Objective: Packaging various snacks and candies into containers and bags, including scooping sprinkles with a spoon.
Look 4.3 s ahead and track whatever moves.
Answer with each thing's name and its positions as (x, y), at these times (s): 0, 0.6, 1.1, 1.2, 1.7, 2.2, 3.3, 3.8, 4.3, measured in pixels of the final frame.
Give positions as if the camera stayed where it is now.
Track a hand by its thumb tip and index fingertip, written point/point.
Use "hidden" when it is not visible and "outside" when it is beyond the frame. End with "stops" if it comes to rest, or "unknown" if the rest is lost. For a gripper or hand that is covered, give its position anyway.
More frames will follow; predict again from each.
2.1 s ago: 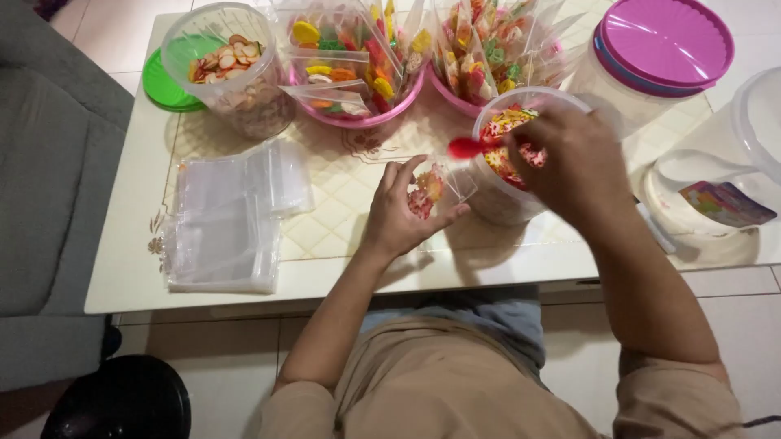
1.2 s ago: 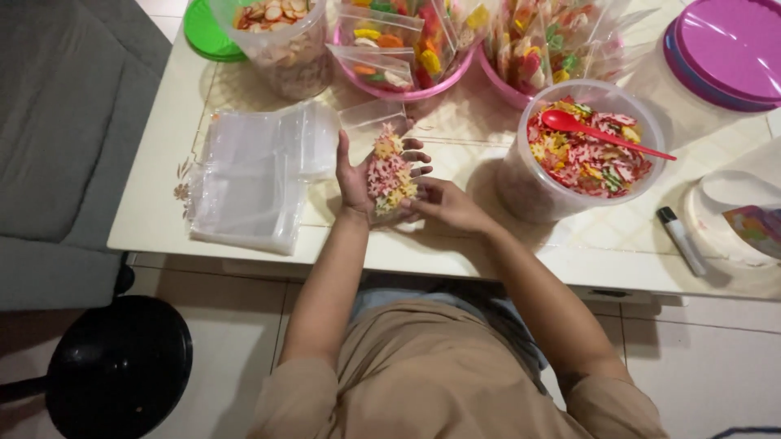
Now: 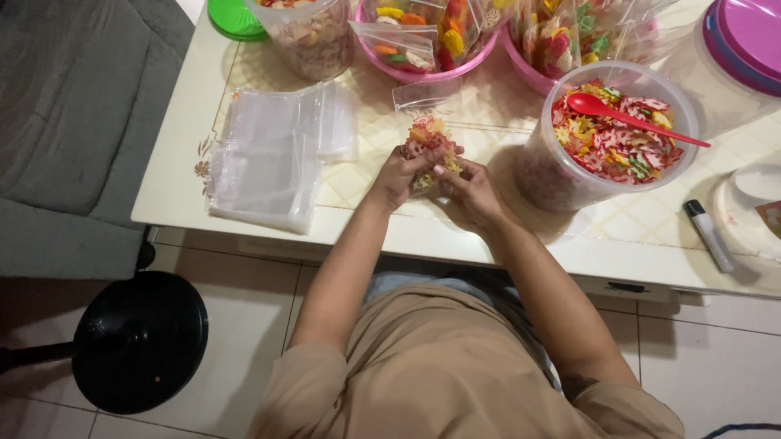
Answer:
small clear zip bag of colorful flower-shaped snacks: (430, 149) (445, 164) (450, 160) (447, 159) (445, 157) (447, 158) (440, 151) (437, 151) (436, 162)
left hand: (455, 147)/(454, 148) (414, 124)/(458, 148) (434, 139)/(455, 152) (435, 137)/(455, 148) (425, 130)/(453, 142) (426, 134)/(456, 146) (424, 124)/(449, 133) (420, 123)/(445, 131) (432, 143)/(452, 150)
right hand: (421, 163)/(428, 163) (429, 163)/(435, 165) (432, 159)/(433, 159) (435, 161)/(435, 157) (435, 160)/(436, 157) (439, 155)/(440, 157) (441, 166)/(439, 150) (438, 165)/(436, 147) (436, 176)/(433, 155)

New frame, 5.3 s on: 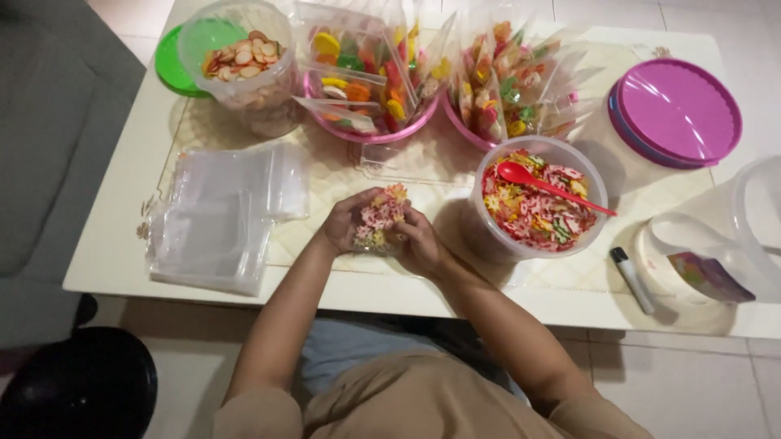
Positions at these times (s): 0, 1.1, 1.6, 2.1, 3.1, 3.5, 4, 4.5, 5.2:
small clear zip bag of colorful flower-shaped snacks: (381, 213) (403, 203) (408, 211) (405, 207) (381, 191) (400, 197) (406, 204) (413, 197) (398, 192)
clear tub of colorful flower-shaped snacks: (536, 201) (536, 201) (536, 201) (536, 201) (592, 190) (601, 189) stops
left hand: (377, 193)/(394, 196) (407, 211)/(395, 218) (410, 216)/(404, 213) (382, 199)/(380, 184) (369, 188)/(372, 182) (400, 210)/(397, 196) (409, 208)/(403, 202) (402, 205)/(392, 202) (394, 203)/(389, 185)
right hand: (380, 225)/(382, 209) (402, 212)/(408, 214) (387, 225)/(396, 221) (398, 217)/(411, 224) (481, 188)/(491, 175) (413, 209)/(415, 204) (404, 208)/(410, 208) (416, 200)/(418, 204) (416, 210)/(422, 205)

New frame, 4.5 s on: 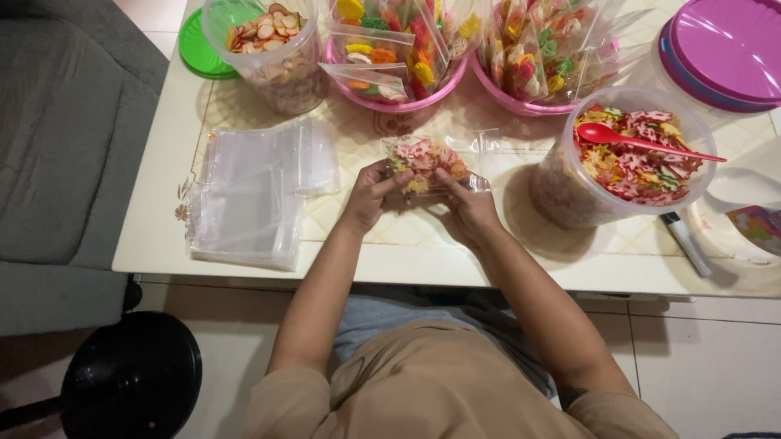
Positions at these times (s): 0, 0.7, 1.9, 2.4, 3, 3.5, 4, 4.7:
small clear zip bag of colorful flower-shaped snacks: (427, 165) (411, 160) (400, 166) (413, 161) (420, 156) (423, 159) (433, 172) (431, 177)
left hand: (415, 172)/(405, 170) (408, 170)/(403, 152) (391, 160)/(397, 160) (404, 169)/(394, 133) (401, 169)/(392, 157) (399, 166)/(393, 161) (419, 191)/(415, 175) (422, 196)/(419, 174)
right hand: (430, 167)/(432, 171) (429, 180)/(435, 175) (429, 185)/(435, 159) (474, 168)/(441, 157) (431, 182)/(435, 175) (441, 175)/(446, 187) (450, 169)/(451, 169) (433, 179)/(442, 179)

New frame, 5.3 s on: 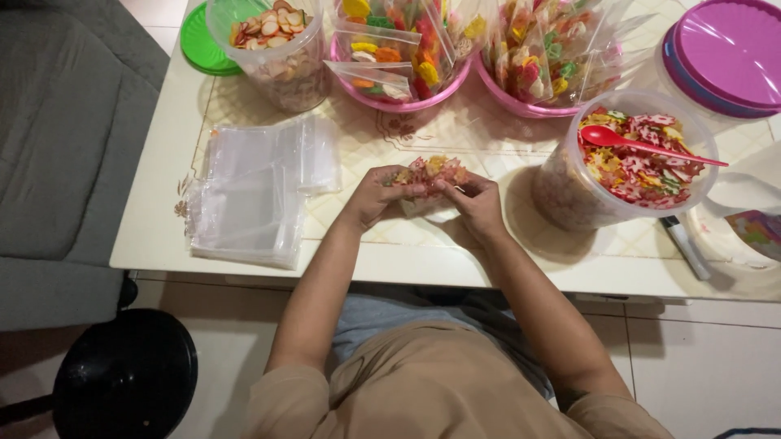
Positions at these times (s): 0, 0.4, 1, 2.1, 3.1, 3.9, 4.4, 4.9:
small clear zip bag of colorful flower-shaped snacks: (431, 177) (427, 179) (405, 166) (409, 170) (398, 178) (404, 178) (422, 181) (420, 181)
red plastic spoon: (648, 148) (648, 148) (648, 148) (648, 148) (607, 145) (603, 144) (611, 140) (613, 136)
clear tub of colorful flower-shaped snacks: (626, 162) (626, 162) (626, 162) (583, 167) (563, 173) stops
left hand: (429, 194)/(425, 180) (430, 195)/(424, 178) (403, 159)/(399, 155) (401, 165)/(404, 158) (392, 170)/(372, 136) (444, 203)/(433, 149) (458, 198)/(449, 140) (455, 197)/(444, 140)
right hand: (431, 183)/(438, 185) (433, 182)/(444, 193) (438, 185)/(447, 170) (678, 121)/(644, 135) (601, 150)/(590, 141) (602, 153)/(595, 142) (591, 143)/(593, 138) (610, 140)/(608, 140)

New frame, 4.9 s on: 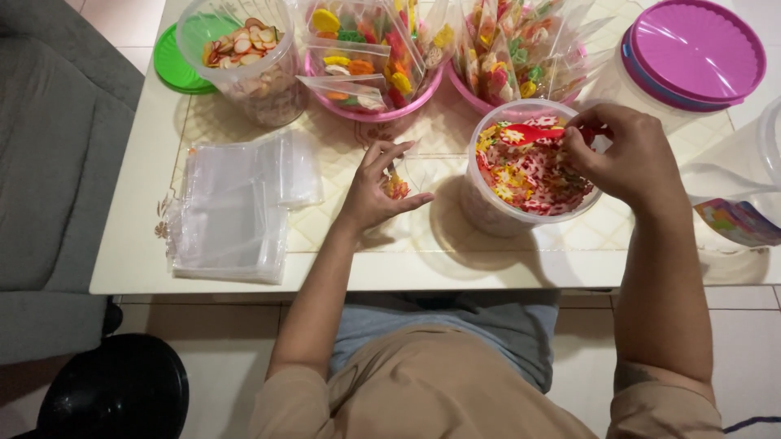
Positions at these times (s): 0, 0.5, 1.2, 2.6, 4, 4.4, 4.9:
small clear zip bag of colorful flower-shaped snacks: (394, 185) (410, 189) (416, 190) (422, 196) (415, 196) (422, 198) (424, 199)
red plastic spoon: (555, 132) (524, 141) (547, 141) (517, 164) (566, 146) (504, 184) (539, 167)
left hand: (429, 198)/(415, 143) (447, 207)/(432, 148) (450, 214)/(431, 160) (462, 220)/(439, 148) (455, 218)/(429, 151) (464, 225)/(437, 148) (462, 223)/(437, 149)
right hand: (571, 135)/(570, 135) (537, 142)/(536, 137) (566, 141)/(563, 136) (518, 170)/(518, 158) (573, 145)/(572, 142) (506, 183)/(509, 172) (543, 161)/(545, 153)

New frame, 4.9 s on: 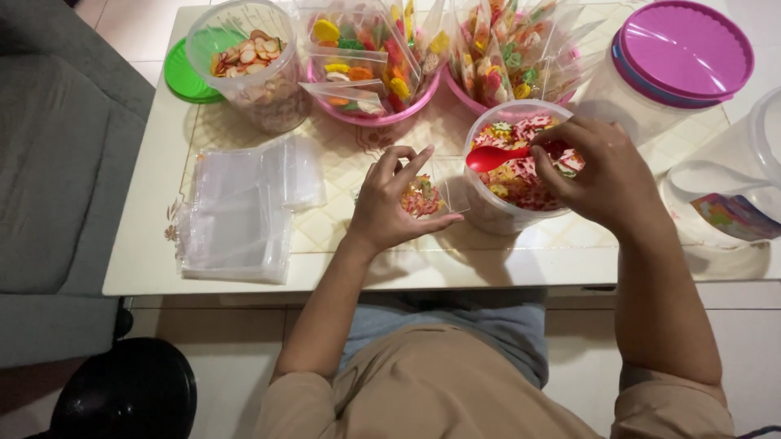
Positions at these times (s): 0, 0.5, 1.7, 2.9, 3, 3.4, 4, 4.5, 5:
small clear zip bag of colorful flower-shaped snacks: (421, 196) (425, 198) (395, 203) (397, 190) (405, 189) (405, 183) (412, 191) (407, 193) (407, 195)
red plastic spoon: (519, 154) (512, 167) (601, 155) stops
clear tub of colorful flower-shaped snacks: (526, 167) (526, 167) (526, 167) (578, 164) stops
left hand: (459, 220)/(433, 147) (462, 219)/(438, 149) (353, 170)/(410, 155) (400, 183)/(397, 183) (407, 179)/(407, 178) (410, 181)/(406, 181) (416, 189)/(405, 192) (422, 193)/(416, 189) (421, 194)/(415, 186)
right hand: (535, 157)/(537, 150) (526, 167)/(527, 165) (396, 231)/(404, 220) (466, 186)/(496, 164) (442, 185)/(441, 175) (402, 193)/(413, 193) (391, 198)/(416, 201) (395, 195)/(420, 207) (389, 199)/(414, 206)

